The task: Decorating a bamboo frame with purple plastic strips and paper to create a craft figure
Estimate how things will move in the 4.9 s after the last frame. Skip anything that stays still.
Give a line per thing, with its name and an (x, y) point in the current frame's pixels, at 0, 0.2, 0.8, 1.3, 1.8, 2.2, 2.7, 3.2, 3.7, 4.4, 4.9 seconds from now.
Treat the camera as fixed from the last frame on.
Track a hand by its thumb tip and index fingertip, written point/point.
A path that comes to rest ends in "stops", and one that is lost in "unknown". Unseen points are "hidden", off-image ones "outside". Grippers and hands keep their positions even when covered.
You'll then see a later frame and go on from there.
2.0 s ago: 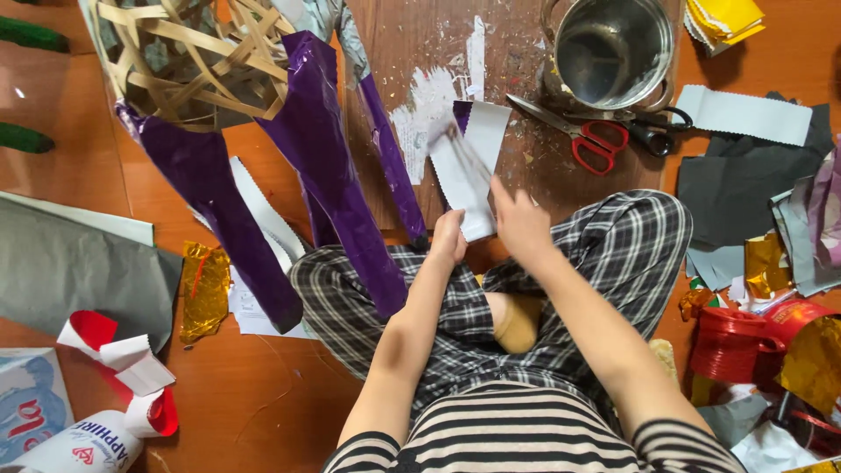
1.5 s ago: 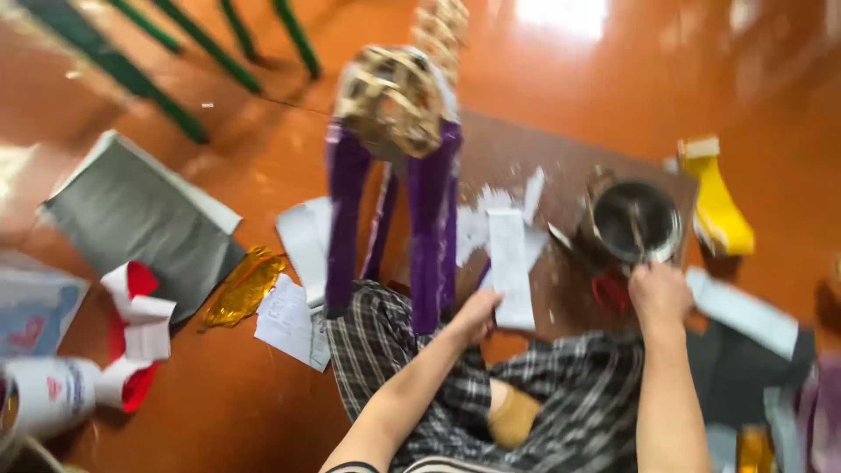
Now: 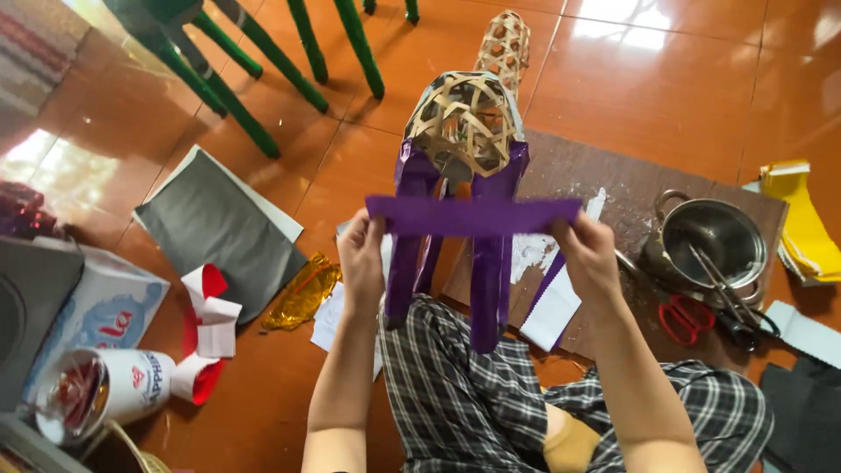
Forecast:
woven bamboo animal figure with purple legs: (460, 173) (460, 173) (446, 145) (447, 150) (450, 147) (447, 148) (454, 128) (454, 128) (446, 137) (433, 138) (428, 141)
pair of dark chopsticks: (720, 285) (720, 285) (720, 285) (720, 285) (720, 285) (720, 285) (720, 285) (689, 258) (622, 236) (515, 201) (518, 194)
purple strip with white backing: (473, 217) (450, 157) (443, 146) (445, 153) (448, 150) (447, 155) (454, 137) (454, 137) (434, 142) (418, 148) (414, 151)
purple strip with white backing: (555, 305) (555, 305) (555, 305) (555, 305) (555, 305) (555, 305) (559, 263) (568, 263) stops
left hand: (382, 214)/(394, 221) (367, 159)/(383, 169) (392, 142)/(397, 140) (396, 134)/(402, 134) (388, 130)/(398, 133) (377, 129)/(390, 136) (517, 337)/(517, 327) (552, 327)/(545, 297) (508, 158)/(513, 149) (501, 145)/(508, 128) (504, 148)/(509, 127)
right hand: (548, 219)/(544, 230) (530, 164)/(514, 170) (508, 156)/(505, 165) (521, 173)/(526, 154) (509, 154)/(507, 126) (510, 156)/(489, 138) (548, 284)/(546, 278) (705, 297)/(713, 278) (594, 270)/(588, 259) (520, 242)/(516, 234) (523, 243)/(519, 233)

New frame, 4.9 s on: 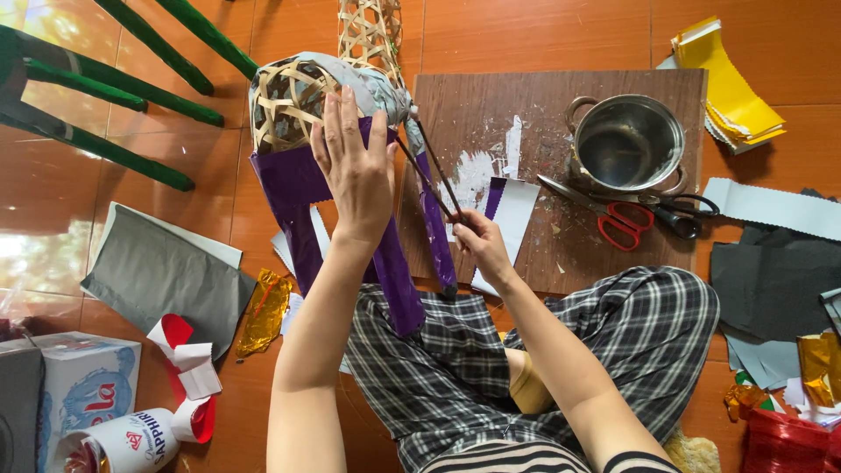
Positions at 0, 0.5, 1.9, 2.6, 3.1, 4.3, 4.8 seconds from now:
woven bamboo animal figure with purple legs: (310, 155) (315, 149) (320, 176) stops
pair of dark chopsticks: (431, 177) (509, 203) hidden (552, 248) (510, 231) (504, 212) (484, 226)
purple strip with white backing: (294, 177) (300, 173) (314, 180) stops
purple strip with white backing: (510, 230) (510, 230) (521, 241) (511, 241) (494, 240) (491, 246) (487, 247)
left hand: (390, 140)/(382, 118) (379, 118)/(372, 111) (505, 275)/(499, 273) (508, 273)/(492, 257) (500, 270)/(497, 264) (490, 280)/(491, 277) (489, 281)/(491, 278)
right hand: (454, 228)/(447, 218) (525, 252)/(517, 243) (669, 194)/(672, 189) (572, 295)/(567, 266) (534, 290)/(532, 259) (530, 259)/(513, 235) (517, 267)/(497, 246)

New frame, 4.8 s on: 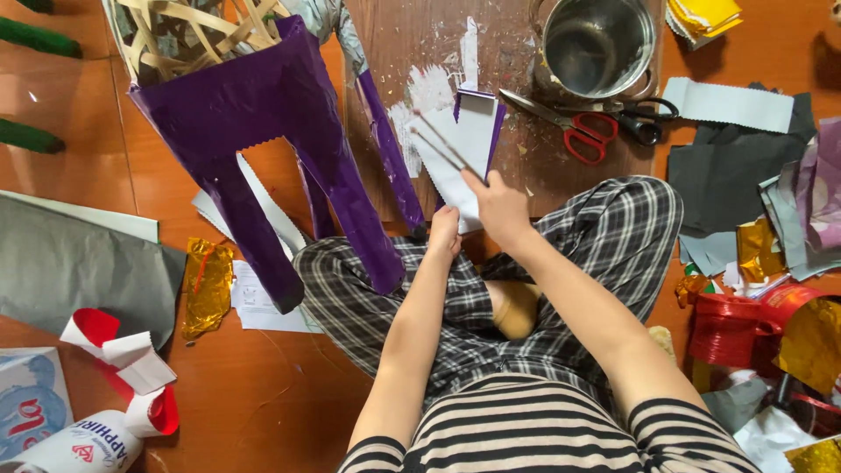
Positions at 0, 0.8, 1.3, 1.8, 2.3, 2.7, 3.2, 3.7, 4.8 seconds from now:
woven bamboo animal figure with purple legs: (226, 79) (226, 79) (226, 79) (226, 79) (226, 79) (226, 79) (226, 79) (226, 79) (301, 111)
pair of dark chopsticks: (444, 146) (583, 64) (616, 104) stops
purple strip with white backing: (230, 105) (230, 105) (230, 105) (230, 105) (230, 105) (230, 105) (230, 105) (230, 105) (311, 148)
purple strip with white backing: (447, 171) (454, 168) (452, 159) (457, 161) (462, 214) (272, 159) (248, 127) (265, 107) (289, 88)
left hand: (453, 207)/(454, 204) (457, 208)/(449, 201) (455, 199)/(443, 184) (466, 213)/(463, 187) (449, 237)/(454, 236) (140, 229)/(156, 220) (135, 168)/(71, 135) (169, 149)/(157, 112) (190, 117)/(213, 101)
right hand: (483, 185)/(460, 166) (584, 130)/(587, 104) (510, 196)/(497, 168) (490, 199)/(481, 188) (490, 193)/(476, 184) (381, 109)/(374, 113) (356, 89)/(356, 30) (352, 80)/(336, 56) (373, 91)/(371, 27)

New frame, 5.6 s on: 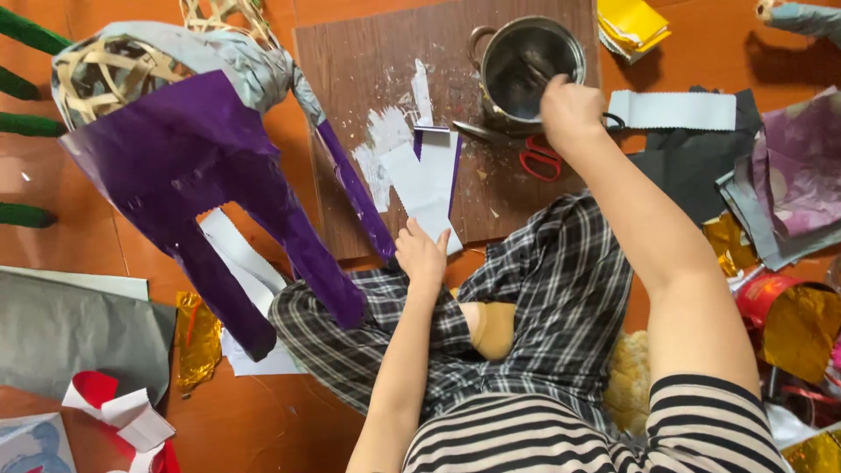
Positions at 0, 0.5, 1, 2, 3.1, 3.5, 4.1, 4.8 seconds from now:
pair of dark chopsticks: (539, 75) (520, 148) (406, 188) (463, 237) (421, 171) (516, 105) (534, 128) (534, 128)
purple strip with white backing: (420, 197) (416, 193) (415, 199) (407, 201) (409, 206) (410, 205) (409, 232) (314, 263)
left hand: (452, 236)/(413, 220) (438, 237)/(416, 225) (435, 239)/(422, 230) (415, 234)/(420, 232) (414, 239)/(417, 236) (413, 237)/(416, 231) (387, 214)/(394, 201) (247, 308)/(233, 317)
right hand: (553, 102)/(555, 85) (547, 174)/(530, 163) (460, 224)/(437, 196) (503, 284)/(490, 252) (451, 205)/(446, 187) (524, 153)/(525, 143) (423, 258)/(424, 257) (361, 262)/(356, 245)

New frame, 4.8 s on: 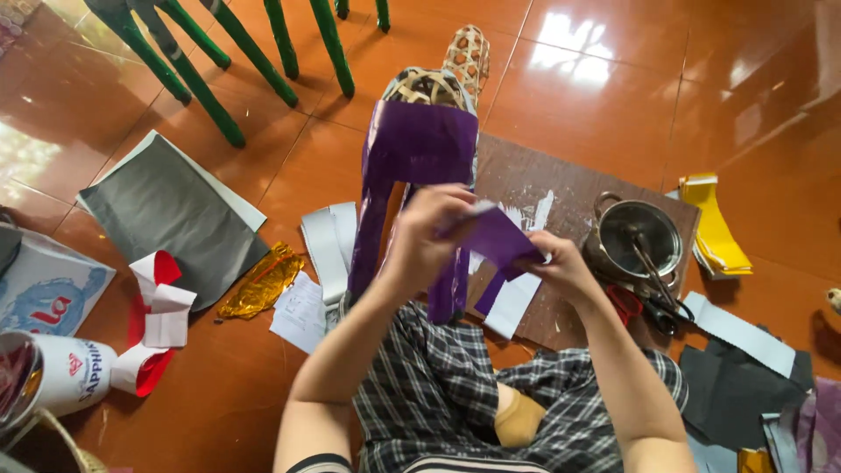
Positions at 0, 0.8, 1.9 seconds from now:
purple strip with white backing: (497, 236) (428, 119) (446, 123)
left hand: (479, 218)/(472, 216) (358, 113)/(363, 87) (388, 114)/(399, 103)
right hand: (509, 265)/(513, 252) (498, 125)/(480, 151) (495, 134)/(486, 157)

